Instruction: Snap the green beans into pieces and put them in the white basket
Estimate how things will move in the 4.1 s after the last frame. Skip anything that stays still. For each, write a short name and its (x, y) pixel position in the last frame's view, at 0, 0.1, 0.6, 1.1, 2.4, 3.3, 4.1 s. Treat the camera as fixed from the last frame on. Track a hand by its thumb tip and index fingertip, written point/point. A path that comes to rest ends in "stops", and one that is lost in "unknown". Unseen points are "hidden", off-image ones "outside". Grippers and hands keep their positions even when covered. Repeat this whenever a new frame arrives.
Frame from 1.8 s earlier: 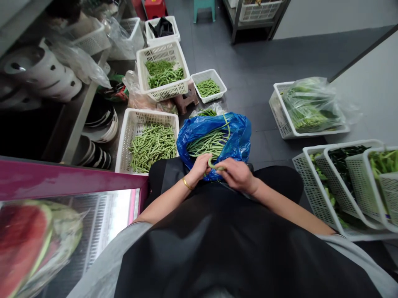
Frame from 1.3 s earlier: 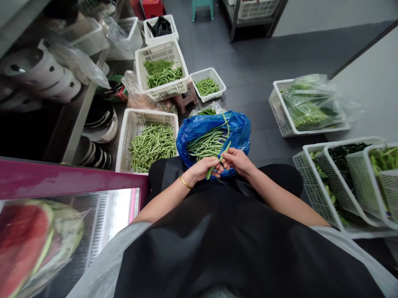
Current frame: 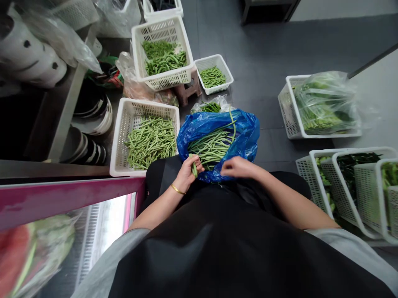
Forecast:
bunch of green bean pieces: (195, 169) (193, 166) (206, 168) (211, 182) (191, 168) (209, 175) (209, 188)
green bean: hidden hidden (220, 156) (220, 170) hidden hidden hidden
green bean: hidden hidden hidden hidden hidden (216, 164) (224, 182)
left hand: (201, 155)/(196, 160) (202, 155)/(196, 161) (216, 153)/(217, 156) (227, 181)/(230, 177) (201, 159)/(197, 161) (221, 164)/(221, 162) (226, 190)/(223, 190)
right hand: (221, 170)/(223, 172) (215, 152)/(219, 155) (226, 154)/(228, 155) (228, 175)/(224, 170) (221, 169)/(220, 167) (225, 182)/(229, 189) (233, 166)/(228, 164)

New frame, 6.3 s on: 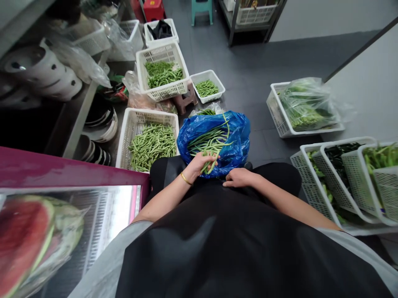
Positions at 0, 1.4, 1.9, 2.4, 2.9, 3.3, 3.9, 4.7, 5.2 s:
bunch of green bean pieces: (207, 163) (209, 171) (200, 162) (204, 163) (206, 164) (211, 153) (209, 159) (202, 163) (210, 170)
green bean: (217, 156) (217, 171) hidden hidden hidden hidden hidden hidden hidden
green bean: hidden hidden hidden (214, 136) (214, 145) (219, 152) (209, 148) (208, 162) (215, 160)
left hand: (216, 158)/(218, 158) (220, 175)/(216, 172) (207, 158)/(207, 158) (215, 158)/(212, 160) (216, 156)/(214, 157) (221, 144)/(218, 148) (217, 151)/(216, 152) (211, 156)/(207, 158) (220, 167)/(216, 166)
right hand: (220, 180)/(227, 182) (219, 174)/(223, 177) (220, 146)/(220, 148) (220, 136)/(218, 137) (220, 146)/(220, 146) (225, 164)/(221, 155) (222, 156)/(221, 158) (213, 153)/(213, 158) (221, 148)/(221, 157)

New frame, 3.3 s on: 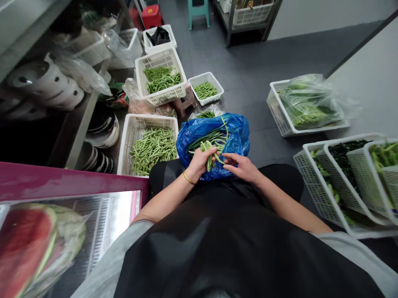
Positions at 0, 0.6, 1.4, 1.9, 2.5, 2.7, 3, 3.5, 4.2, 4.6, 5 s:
bunch of green bean pieces: (208, 156) (208, 163) (201, 167) (209, 173) (204, 160) (203, 161) (202, 164) (207, 175) (206, 176) (191, 163) (193, 164)
green bean: (216, 156) (208, 152) (206, 166) (214, 164) (211, 153) (209, 154) (204, 152) (217, 163) (214, 173) hidden hidden
left hand: (219, 148)/(216, 151) (215, 155)/(215, 155) (209, 160)/(206, 162) (219, 171)/(215, 170) (213, 153)/(208, 154) (211, 155)/(206, 154) (208, 157)/(206, 155) (216, 173)/(216, 170) (217, 177)/(214, 172) (201, 160)/(202, 156) (202, 157)/(200, 156)
right hand: (223, 167)/(219, 159) (220, 159)/(220, 161) (211, 157)/(211, 162) (220, 152)/(220, 160) (220, 172)/(212, 170) (221, 162)/(215, 170) (227, 156)/(226, 163) (221, 152)/(220, 154) (216, 171)/(224, 177) (220, 168)/(223, 167) (218, 134)/(215, 136)

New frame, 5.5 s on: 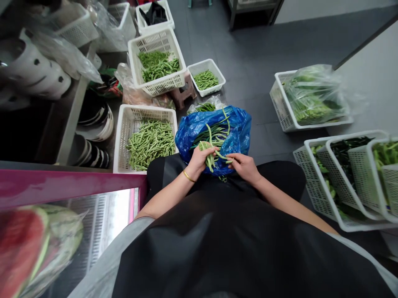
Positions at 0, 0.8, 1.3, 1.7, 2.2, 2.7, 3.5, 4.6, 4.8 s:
bunch of green bean pieces: (208, 156) (207, 170) (199, 164) (204, 168) (205, 170) hidden hidden hidden hidden
green bean: (213, 149) (218, 160) (221, 158) (216, 165) hidden hidden hidden hidden hidden
green bean: hidden hidden hidden hidden hidden (211, 143) (234, 109) (218, 168) (216, 164)
left hand: (217, 149)/(212, 147) (216, 166)/(214, 162) (206, 156)/(205, 155) (213, 164)/(210, 161) (212, 172)/(210, 168) unknown
right hand: (227, 159)/(224, 159) (218, 164)/(219, 165) (224, 159)/(224, 161) (213, 167)/(217, 169) (224, 164)/(228, 168) (220, 149)/(220, 148) (236, 113)/(234, 105) (223, 157)/(226, 162) (218, 160)/(219, 165)

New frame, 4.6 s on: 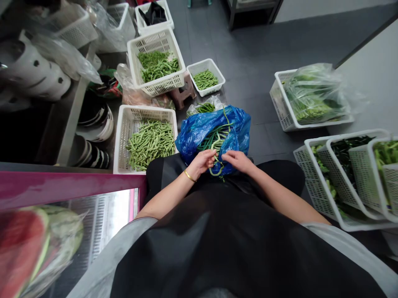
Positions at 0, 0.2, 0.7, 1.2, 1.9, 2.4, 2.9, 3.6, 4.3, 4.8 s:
green bean: (217, 168) (215, 164) (211, 152) (227, 149) (214, 164) (210, 162) (216, 174) hidden hidden hidden
green bean: hidden hidden hidden hidden hidden hidden (220, 161) (220, 160) (207, 169) (208, 155)
left hand: (219, 149)/(217, 155) (219, 150)/(218, 154) (214, 156)/(217, 152) (215, 156)/(215, 163) (218, 160)/(218, 166) (212, 155)/(207, 160) (221, 178)/(214, 178) (212, 162)/(203, 165) (215, 161)/(211, 163) (215, 163)/(218, 162)
right hand: (222, 156)/(225, 161) (217, 159)/(218, 165) (224, 149)/(225, 153) (223, 133)/(226, 136) (217, 153)/(218, 156) (206, 168)/(212, 172) unknown

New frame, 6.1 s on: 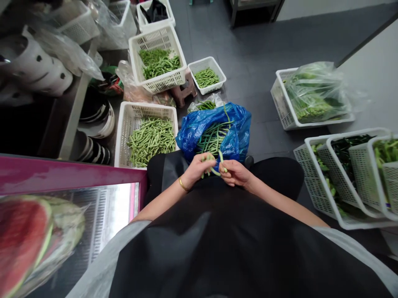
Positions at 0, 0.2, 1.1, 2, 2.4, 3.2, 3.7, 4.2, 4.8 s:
green bean: (218, 170) (216, 158) hidden hidden hidden hidden hidden hidden hidden
bunch of green bean pieces: (207, 163) (207, 164) (202, 166) (208, 167) (204, 154) (209, 171) (203, 160) (206, 168) (207, 169)
green bean: hidden hidden hidden (219, 162) (214, 149) (226, 152) (221, 155) (218, 160) (222, 167)
left hand: (218, 162)/(212, 166) (216, 156)/(211, 160) (207, 160)/(207, 162) (220, 156)/(215, 159) (218, 149)/(214, 143) (222, 167)/(218, 168) (210, 150)/(206, 153) (212, 159)/(210, 158) (219, 167)/(220, 164)
right hand: (221, 163)/(223, 169) (211, 167)/(217, 172) (220, 171)/(226, 172) (224, 167)/(227, 171) (227, 158)/(228, 164) (226, 138)/(229, 141) (222, 146)/(223, 149) (211, 164)/(212, 162) (226, 167)/(228, 172)

